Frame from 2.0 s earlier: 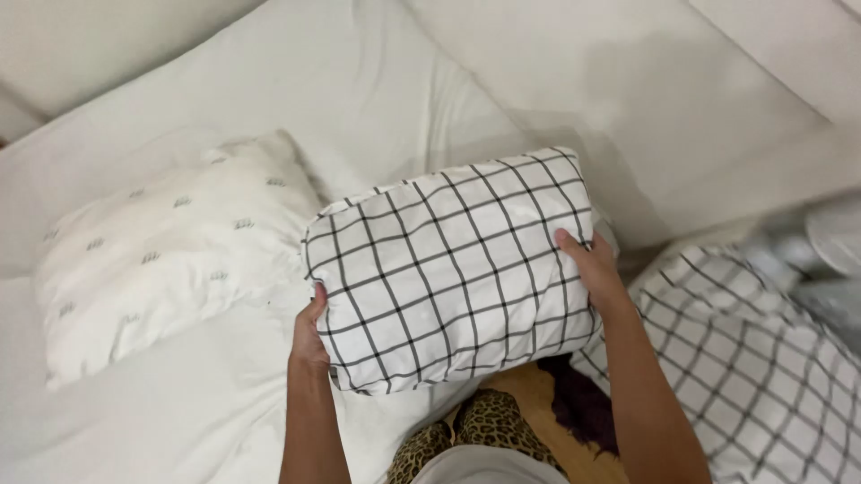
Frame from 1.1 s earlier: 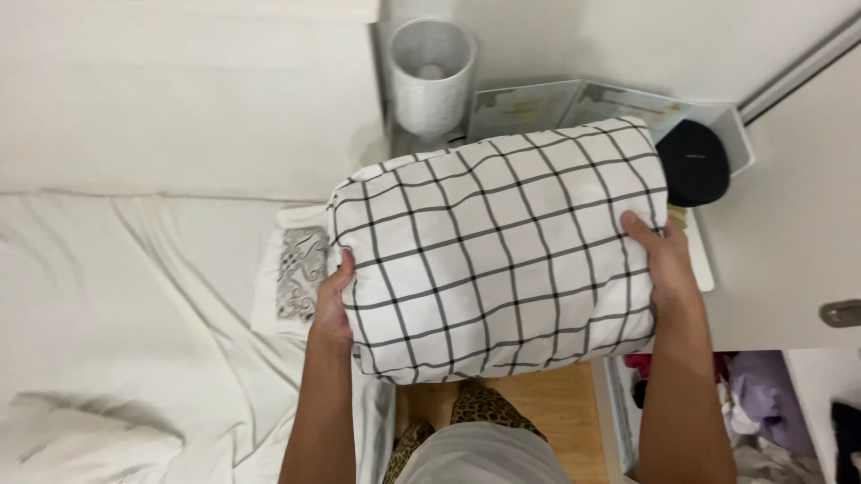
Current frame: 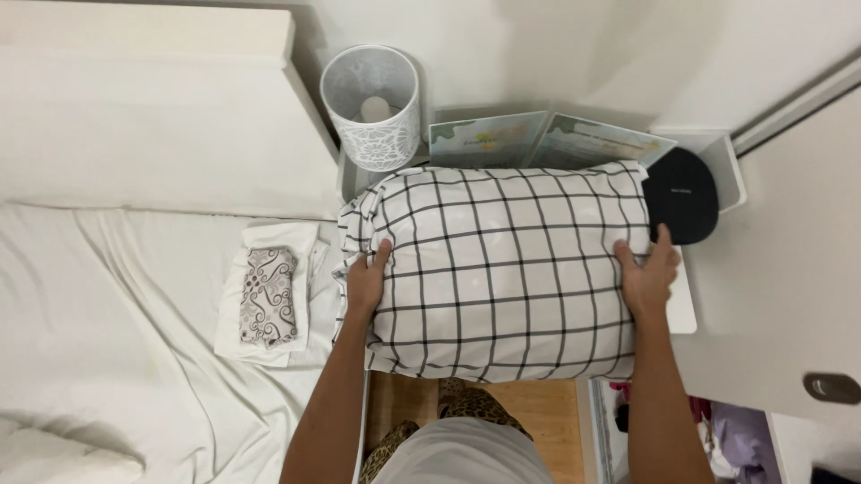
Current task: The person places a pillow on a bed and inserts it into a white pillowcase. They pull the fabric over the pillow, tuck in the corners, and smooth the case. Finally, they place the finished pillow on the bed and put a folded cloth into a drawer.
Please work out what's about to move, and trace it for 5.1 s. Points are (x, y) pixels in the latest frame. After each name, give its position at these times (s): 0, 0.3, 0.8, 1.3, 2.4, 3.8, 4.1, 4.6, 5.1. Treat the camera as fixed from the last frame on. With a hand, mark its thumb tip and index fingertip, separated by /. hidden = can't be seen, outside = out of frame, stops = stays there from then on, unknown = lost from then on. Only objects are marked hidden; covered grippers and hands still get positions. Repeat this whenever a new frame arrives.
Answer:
black and white checkered pillow: (509, 272) (498, 289) (325, 406) stops
white pillow with green logos: (54, 457) (54, 457) (54, 457) (54, 457) outside outside outside outside outside
white pillowcase: (234, 298) (234, 298) (234, 298) (234, 298) (234, 298) (234, 298) (234, 298) (234, 298) (404, 280)
left hand: (386, 242)/(376, 255) (353, 274)/(348, 271) (226, 403)/(222, 392) outside outside outside outside/(286, 483) (301, 437)/(319, 448) (327, 397)/(335, 390)
right hand: (617, 244)/(665, 229) (541, 239)/(556, 207) (303, 333)/(296, 316) outside outside (222, 418)/(219, 417) (285, 410)/(286, 409) (365, 338)/(373, 324) (376, 327)/(381, 325)

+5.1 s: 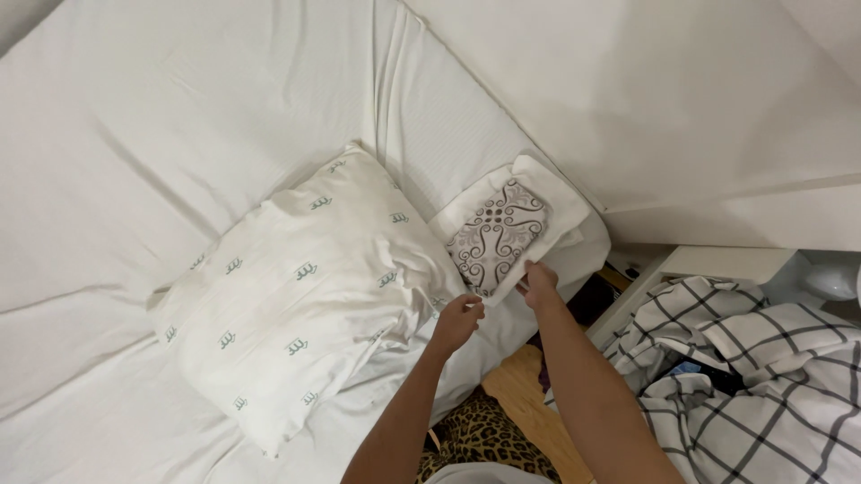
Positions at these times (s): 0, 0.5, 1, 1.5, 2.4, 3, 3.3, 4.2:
white pillowcase: (554, 229) (538, 234) (361, 256) (186, 417) (178, 426) (160, 423) (183, 356) (137, 386)
folded cloth with swirl pattern: (498, 235) (504, 181) (430, 213) stops
left hand: (482, 305)/(480, 300) (452, 285)/(455, 279) (409, 302)/(401, 269) (235, 352)/(275, 326) (222, 354)/(229, 348) outside (126, 363)/(79, 347) (215, 334)/(247, 339)
right hand: (524, 261)/(523, 260) (606, 190)/(600, 190) (356, 287)/(345, 276) (256, 357)/(239, 311) (257, 326)/(275, 329) (378, 180)/(381, 180) (315, 248)/(311, 228) (287, 341)/(279, 296)

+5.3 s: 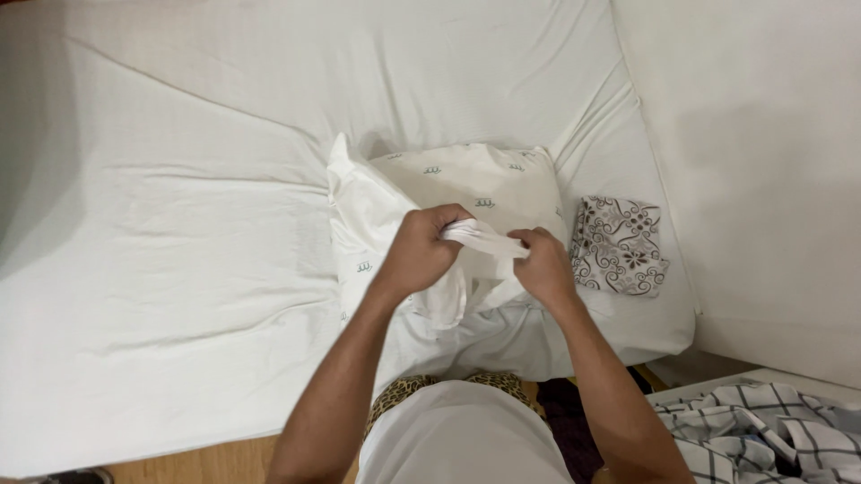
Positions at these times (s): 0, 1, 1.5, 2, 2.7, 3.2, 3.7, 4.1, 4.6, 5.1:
white pillow with green logos: (464, 199) (464, 199) (464, 199) (464, 199) (464, 199) (464, 199) (366, 239) (416, 247) (384, 248) (397, 248)
white pillowcase: (397, 222) (381, 250) (289, 263) (122, 241) (226, 265) (222, 272) (209, 271) (244, 293) (244, 298) (268, 304)
left hand: (450, 237)/(471, 223) (322, 244)/(339, 221) (180, 294)/(179, 278) (83, 318)/(19, 325) (327, 328)/(311, 308) (308, 337)/(299, 326) (310, 319)/(307, 321) (377, 307)/(372, 280) (343, 309)/(321, 301) (347, 299)/(334, 301)
right hand: (518, 257)/(510, 233) (446, 214)/(441, 211) (340, 202)/(325, 185) (209, 124)/(189, 103) (374, 308)/(339, 274) (389, 347)/(351, 344) (369, 279)/(335, 271) (394, 331)/(385, 310) (365, 260)/(350, 248) (348, 264)/(364, 218)

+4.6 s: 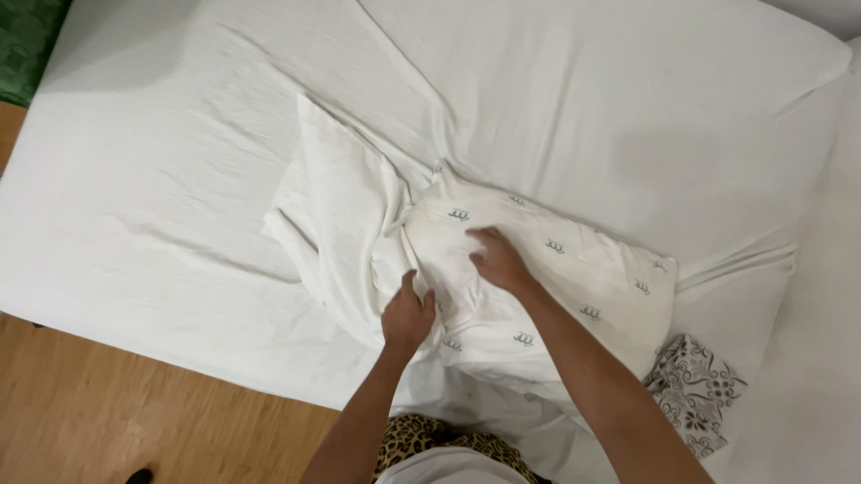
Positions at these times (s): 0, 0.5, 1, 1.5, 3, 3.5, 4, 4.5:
white pillow with green logos: (538, 289) (537, 292) (546, 328) (546, 339) (545, 335) (516, 318) (536, 324) (510, 345)
white pillowcase: (347, 226) (349, 230) (346, 234) (352, 236) (374, 250) (358, 239) (379, 223) (463, 199)
left hand: (432, 294)/(412, 270) (423, 270)/(407, 262) (393, 266)/(394, 276) (429, 249)/(435, 252) (446, 327)/(445, 296) (405, 359)/(363, 348) (419, 301)/(407, 286) (469, 247)/(469, 239)
right hand: (474, 257)/(466, 236) (451, 246)/(486, 207) (472, 294)/(468, 258) (473, 338)/(458, 303) (461, 311)/(467, 285) (477, 345)/(492, 280) (510, 312)/(508, 303) (536, 318)/(531, 313)

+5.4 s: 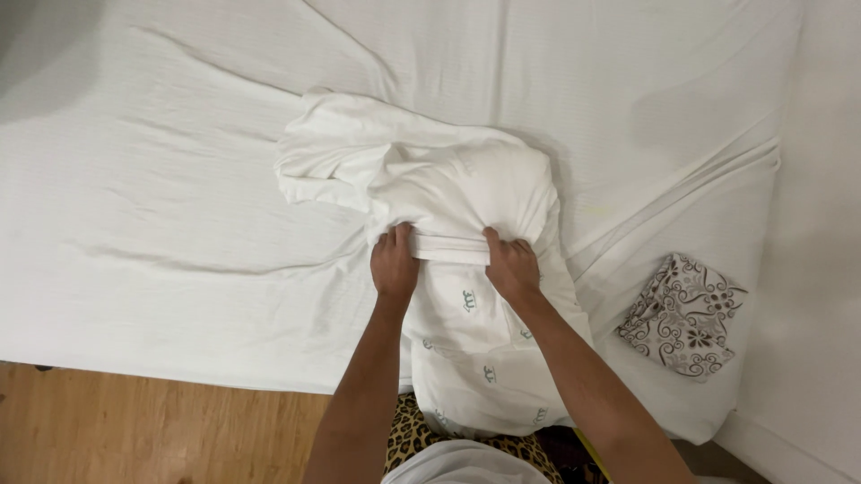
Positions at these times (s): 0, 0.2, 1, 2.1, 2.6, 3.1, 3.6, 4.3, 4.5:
white pillow with green logos: (478, 296) (480, 296) (483, 300) (486, 286) (472, 290) (482, 306) (493, 298) stops
white pillowcase: (424, 175) (428, 175) (422, 197) (396, 180) (397, 192) (419, 194) (428, 197) (427, 181) (424, 188)
left hand: (403, 249)/(407, 231) (417, 260)/(420, 245) (413, 297)/(410, 282) (415, 265)/(411, 245) (426, 289)/(419, 273) (491, 258)/(499, 219) (496, 264)/(497, 248) (504, 236)/(517, 220) (531, 234)/(535, 221)
right hand: (499, 261)/(487, 232) (517, 274)/(511, 246) (531, 268)/(519, 255) (426, 254)/(419, 230) (500, 205)/(486, 192) (508, 272)/(503, 256) (548, 242)/(543, 219) (540, 223)/(548, 202) (531, 214)/(548, 186)

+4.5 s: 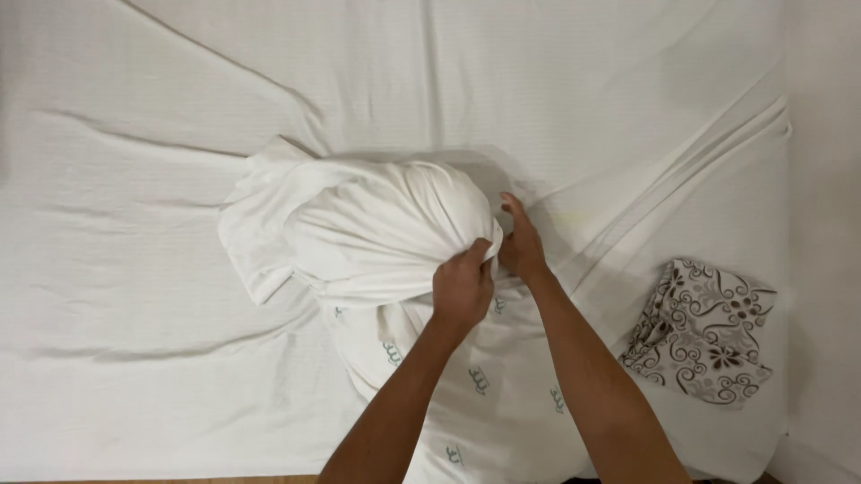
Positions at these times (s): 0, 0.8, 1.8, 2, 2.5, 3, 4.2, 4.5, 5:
white pillow with green logos: (464, 336) (449, 325) (450, 351) (457, 350) (465, 358) (457, 346) (475, 320) (469, 329) (457, 334)
white pillowcase: (366, 226) (362, 206) (402, 237) (413, 242) (411, 238) (406, 233) (381, 225) (395, 226) (391, 228)
left hand: (486, 262)/(489, 246) (459, 236)/(449, 193) (428, 297)/(432, 258) (403, 290)/(408, 263) (436, 332)/(433, 298) (372, 311)/(362, 295) (412, 310)/(415, 286) (359, 301)/(361, 274) (399, 325)/(384, 308)
right hand: (493, 230)/(508, 196) (493, 259)/(485, 249) (526, 329)/(526, 320) (533, 338)/(537, 329) (472, 318)/(450, 291) (467, 327)/(460, 303) (404, 279)/(408, 265) (399, 305)/(388, 286) (503, 266)/(484, 243)

